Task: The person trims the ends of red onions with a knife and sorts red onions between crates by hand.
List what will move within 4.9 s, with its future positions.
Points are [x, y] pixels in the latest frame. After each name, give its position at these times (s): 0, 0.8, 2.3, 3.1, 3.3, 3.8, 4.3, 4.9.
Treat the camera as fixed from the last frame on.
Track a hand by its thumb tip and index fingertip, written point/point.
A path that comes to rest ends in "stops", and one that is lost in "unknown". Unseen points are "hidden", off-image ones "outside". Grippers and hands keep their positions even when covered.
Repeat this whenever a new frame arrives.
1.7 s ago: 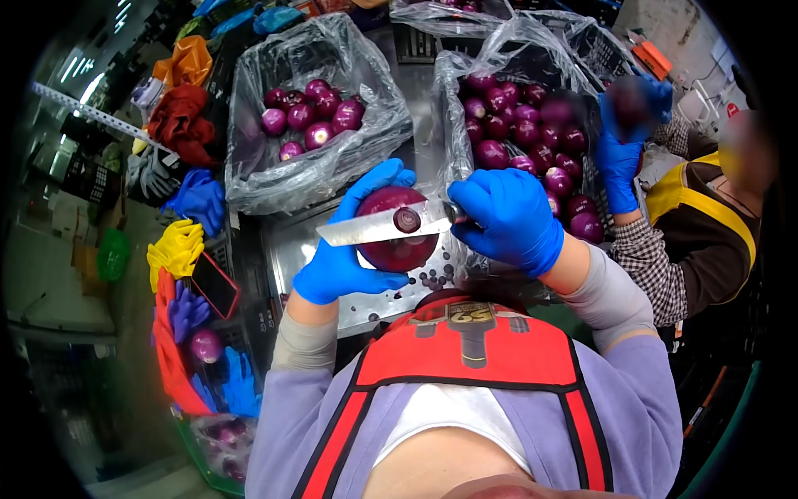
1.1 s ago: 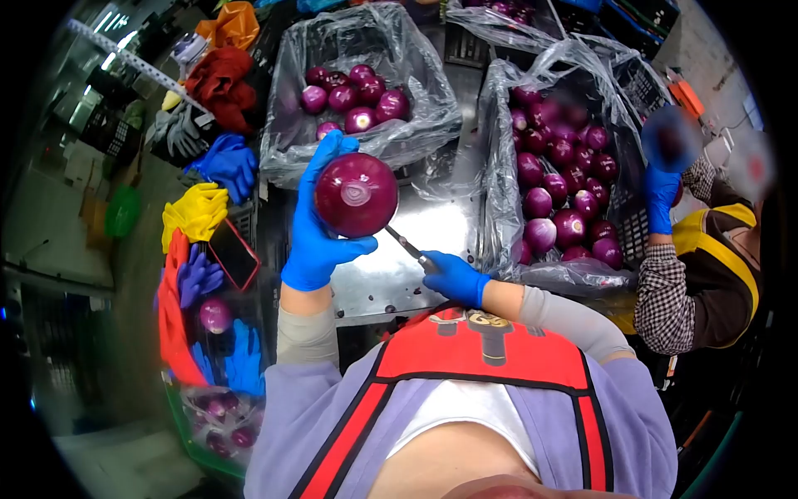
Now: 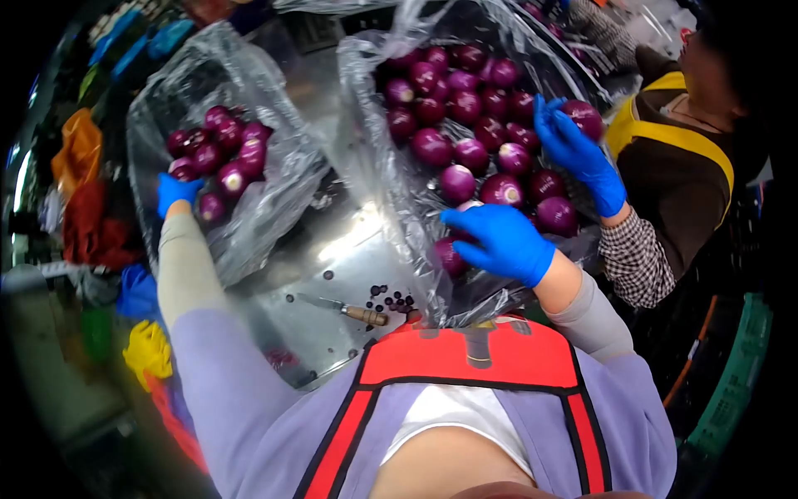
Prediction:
red onion: [469, 217] [469, 217] [448, 174] [452, 153] [448, 154] [328, 106] [212, 191] [230, 193]
red onion: [456, 183] [456, 183] [456, 183] [456, 183] [456, 183] [456, 183] [452, 179] [432, 140]
left hand: [200, 183]/[167, 175] [209, 175]/[189, 174] [450, 187]/[434, 130] [443, 197]/[416, 101] [459, 203]/[431, 94] [346, 137]/[307, 73] [224, 190]/[201, 157] [240, 206]/[235, 183]
right hand: [457, 246]/[448, 218] [470, 220]/[454, 199] [451, 202]/[447, 125] [487, 108]/[431, 131] [483, 112]/[432, 132] [466, 123]/[453, 136] [448, 200]/[455, 165] [446, 142]/[437, 117]

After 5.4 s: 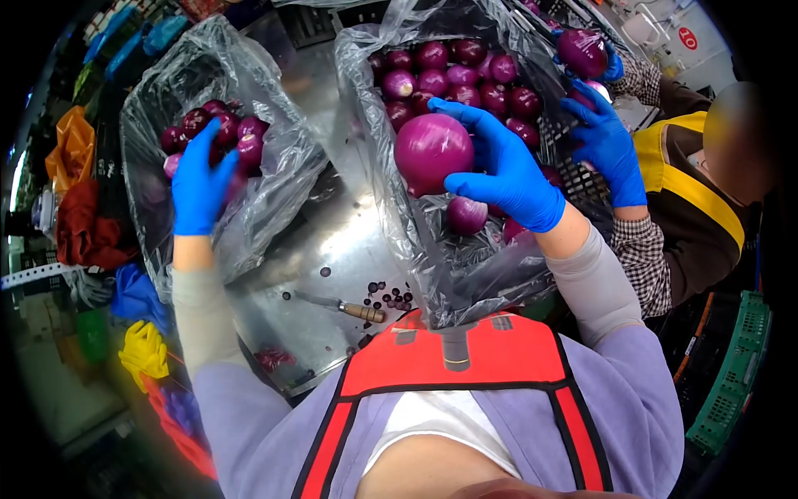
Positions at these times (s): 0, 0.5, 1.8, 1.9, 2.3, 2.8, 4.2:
red onion: [434, 153] [432, 158] [584, 51] hidden hidden hidden hidden
red onion: [466, 213] [466, 213] [466, 213] [466, 213] [462, 218] [461, 155] [459, 119]
left hand: [237, 156]/[217, 121] [437, 167]/[429, 110] [449, 168]/[447, 135] [449, 169]/[448, 136] [448, 170]/[447, 140] [441, 195]/[412, 124] [442, 158]/[430, 120]
right hand: [452, 183]/[439, 108] [442, 197]/[443, 114] [581, 41]/[591, 48] [568, 42]/[580, 42] [481, 238]/[439, 204] [472, 208]/[455, 105] [473, 163]/[472, 85]

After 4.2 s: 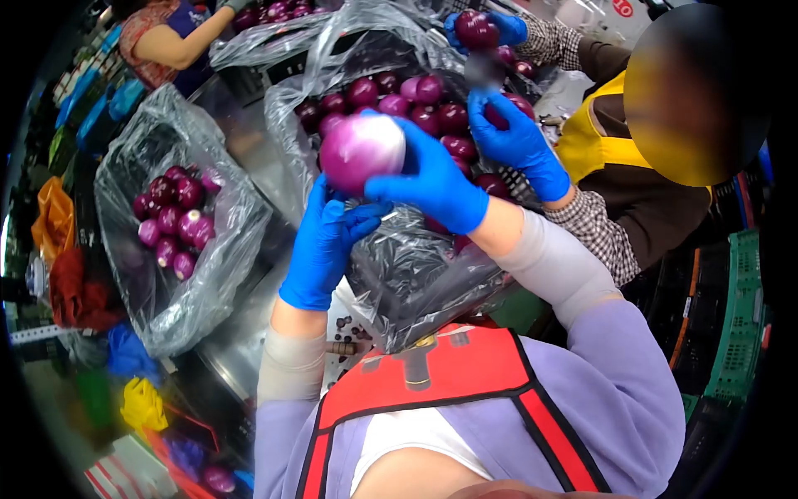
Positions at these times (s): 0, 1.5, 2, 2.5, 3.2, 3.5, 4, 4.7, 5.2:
red onion: hidden [355, 170] [333, 159] [315, 173] [330, 152] [325, 164] [264, 179] [253, 187] [147, 373]
left hand: [342, 195]/[342, 160] [362, 215]/[323, 170] [353, 216]/[292, 176] [332, 205]/[291, 171] [387, 256]/[390, 241] [341, 205]/[281, 147] [233, 193]/[265, 165] [218, 204]/[262, 170] [143, 420]/[128, 339]
right hand: [371, 192]/[368, 120] [362, 192]/[339, 153] [351, 167]/[336, 134] [356, 157]/[315, 148] [365, 116]/[326, 137] [352, 112]/[320, 145] [356, 123]/[336, 157] [356, 141]/[341, 156] [320, 340]/[281, 318]

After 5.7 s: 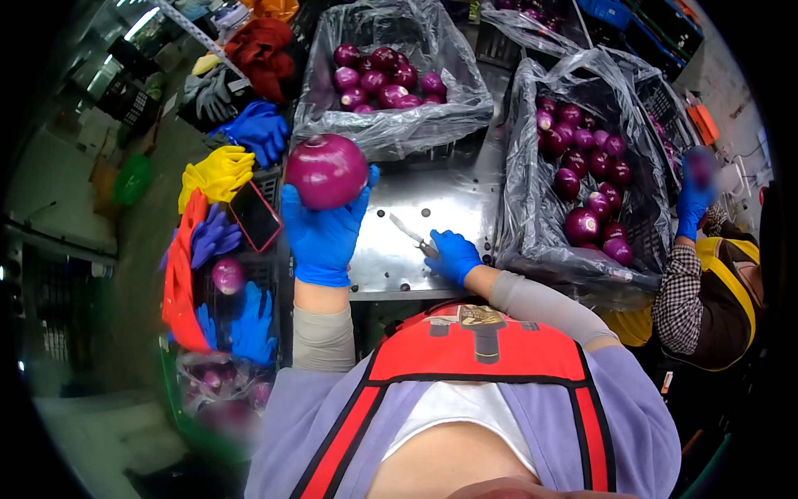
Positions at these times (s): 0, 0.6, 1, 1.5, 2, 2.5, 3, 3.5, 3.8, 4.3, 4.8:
knife with wooden handle: [415, 238] [429, 226] [440, 192] [394, 190] [391, 176] [397, 176] [396, 189] [398, 196] [400, 193] [399, 195] [405, 187]
red onion: [327, 172] [306, 197] [349, 196] [360, 177] [362, 163] [362, 167] [373, 179] [382, 188] [382, 186] [390, 193] [393, 187]
left hand: [281, 191]/[313, 151] [257, 217]/[303, 165] [339, 233]/[340, 157] [373, 221]/[341, 137] [378, 205]/[337, 132] [379, 209]/[338, 129] [368, 222]/[362, 134] [334, 198]/[394, 142] [339, 190]/[395, 143] [311, 184]/[408, 159] [346, 202]/[404, 167]
right hand: [427, 261]/[433, 243] [432, 233]/[426, 238] [455, 231]/[454, 203] [430, 219]/[435, 184] [427, 204]/[431, 167] [441, 207]/[438, 172] [448, 216]/[445, 177] [459, 220]/[452, 176] [460, 216]/[453, 173] [460, 216]/[453, 170] [455, 210]/[457, 170]

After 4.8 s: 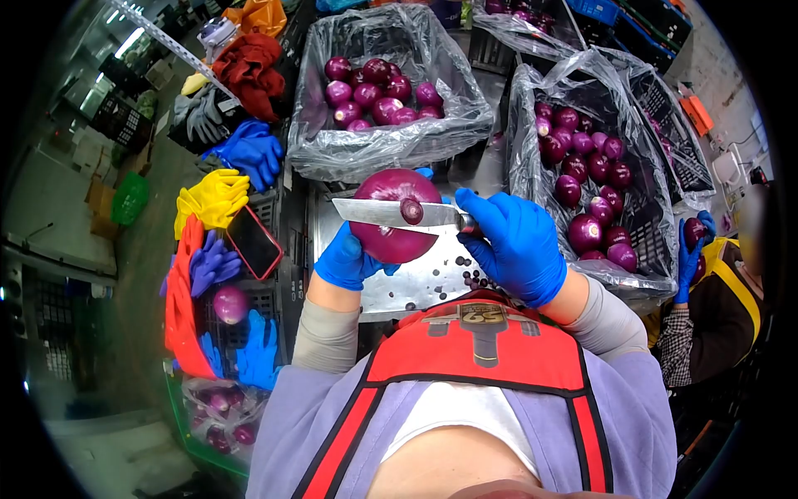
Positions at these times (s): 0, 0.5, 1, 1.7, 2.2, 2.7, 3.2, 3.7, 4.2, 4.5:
knife with wooden handle: [409, 215] [462, 149] [421, 242] [458, 215] stops
red onion: [397, 216] [394, 213] [338, 135] [411, 81] [418, 83] [420, 89] stops
red onion: [586, 232] [586, 232] [586, 232] [586, 232] [586, 232] [578, 233] [607, 157] [615, 156] [613, 152] [663, 122]
left hand: [348, 235]/[405, 189] [342, 222]/[414, 171] [322, 162]/[330, 117] [420, 98]/[391, 71] [421, 101]/[411, 70] [420, 100]/[411, 61] [586, 169]/[562, 104] [620, 195]/[596, 119] [614, 192]/[582, 120] [596, 180]/[573, 121]
right hand: [462, 236]/[463, 196] [484, 202]/[487, 165] [440, 272]/[437, 253] [619, 196]/[607, 169] [598, 189]/[600, 172] [578, 246]/[577, 211] [623, 175]/[606, 133] [644, 181]/[612, 131] [630, 162]/[609, 135] [660, 109]/[675, 121]

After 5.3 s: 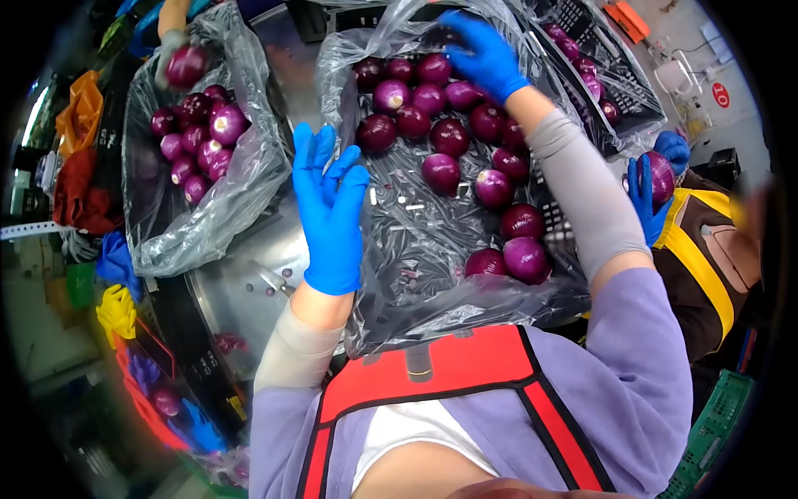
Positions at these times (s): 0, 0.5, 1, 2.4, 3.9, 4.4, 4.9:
red onion: [391, 97] [386, 96] [358, 99] [470, 174] [400, 176] [405, 173] [313, 43]
red onion: [440, 172] [440, 172] [440, 172] [420, 244] [484, 118] [475, 113] [483, 115]
left hand: [364, 174]/[306, 129] [366, 172]/[309, 127] [371, 173]/[309, 127] [465, 181]/[473, 102] [417, 158]/[408, 145] [408, 176]/[399, 163] [331, 68]/[312, 14]
right hand: [446, 50]/[445, 19] [377, 110]/[384, 73] [358, 125]/[360, 64] [356, 231]/[350, 170] [507, 129]/[506, 105] [513, 126]/[513, 104] [532, 125]/[489, 105]

